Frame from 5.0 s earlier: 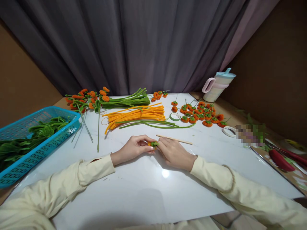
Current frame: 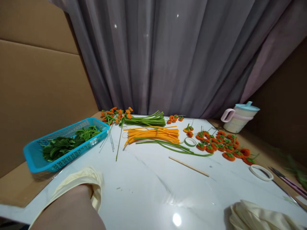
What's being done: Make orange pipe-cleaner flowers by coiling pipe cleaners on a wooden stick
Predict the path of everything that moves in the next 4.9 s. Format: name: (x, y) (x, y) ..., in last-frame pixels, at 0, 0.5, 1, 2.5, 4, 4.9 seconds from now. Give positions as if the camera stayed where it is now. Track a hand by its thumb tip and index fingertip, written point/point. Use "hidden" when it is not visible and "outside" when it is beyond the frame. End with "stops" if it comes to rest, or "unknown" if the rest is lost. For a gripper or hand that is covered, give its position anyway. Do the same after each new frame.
orange pipe cleaner: hidden hidden hidden (147, 156) (141, 174) (132, 171)
orange pipe cleaner: hidden hidden hidden (156, 140) (210, 201) (208, 200)

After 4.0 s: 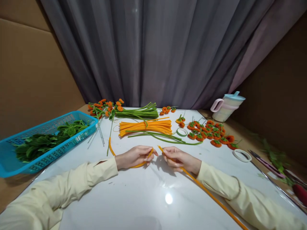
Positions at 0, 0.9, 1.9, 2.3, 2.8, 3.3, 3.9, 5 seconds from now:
orange pipe cleaner: (134, 167) (125, 164) (113, 164) (114, 164) (113, 165) (115, 154) (108, 154) (119, 159)
orange pipe cleaner: (201, 186) (199, 185) (201, 191) (202, 193) stops
left hand: (154, 148)/(156, 156) (154, 150)/(154, 157) (157, 152)/(156, 159) (157, 148)/(155, 158) (156, 150)/(154, 159) (155, 146)/(158, 149) (157, 147)/(159, 150) (158, 148)/(160, 151)
right hand: (164, 152)/(165, 159) (161, 152)/(159, 158) (159, 151)/(160, 158) (159, 150)/(159, 156) (158, 150)/(158, 155) (159, 148)/(159, 153) (161, 147)/(159, 151) (159, 148)/(157, 150)

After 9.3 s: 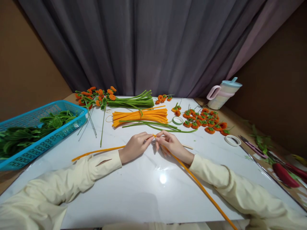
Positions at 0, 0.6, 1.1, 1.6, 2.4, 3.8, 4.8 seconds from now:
orange pipe cleaner: (113, 149) (112, 149) (113, 149) (113, 149) (113, 149) (101, 150) (101, 144)
left hand: (153, 138)/(155, 140) (152, 138)/(154, 140) (152, 138)/(154, 140) (152, 138)/(153, 140) (152, 138)/(153, 141) (156, 135)/(155, 141) (151, 130)/(147, 137)
right hand: (156, 138)/(157, 139) (155, 138)/(155, 139) (155, 137)/(154, 140) (155, 138)/(154, 142) (158, 139)/(153, 139) (159, 137)/(154, 135) (160, 145)/(150, 137)

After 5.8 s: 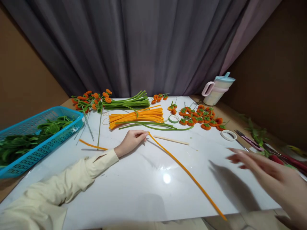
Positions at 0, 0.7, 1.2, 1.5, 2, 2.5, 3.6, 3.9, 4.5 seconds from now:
orange pipe cleaner: (187, 172) (154, 142) (155, 145) (161, 149) (158, 146) (159, 148) (154, 146) (154, 145) (149, 135)
left hand: (150, 134)/(148, 140) (145, 135)/(148, 135) (144, 134)/(148, 132) (144, 134)/(148, 132) (144, 133)/(148, 133) (145, 134)/(148, 135) stops

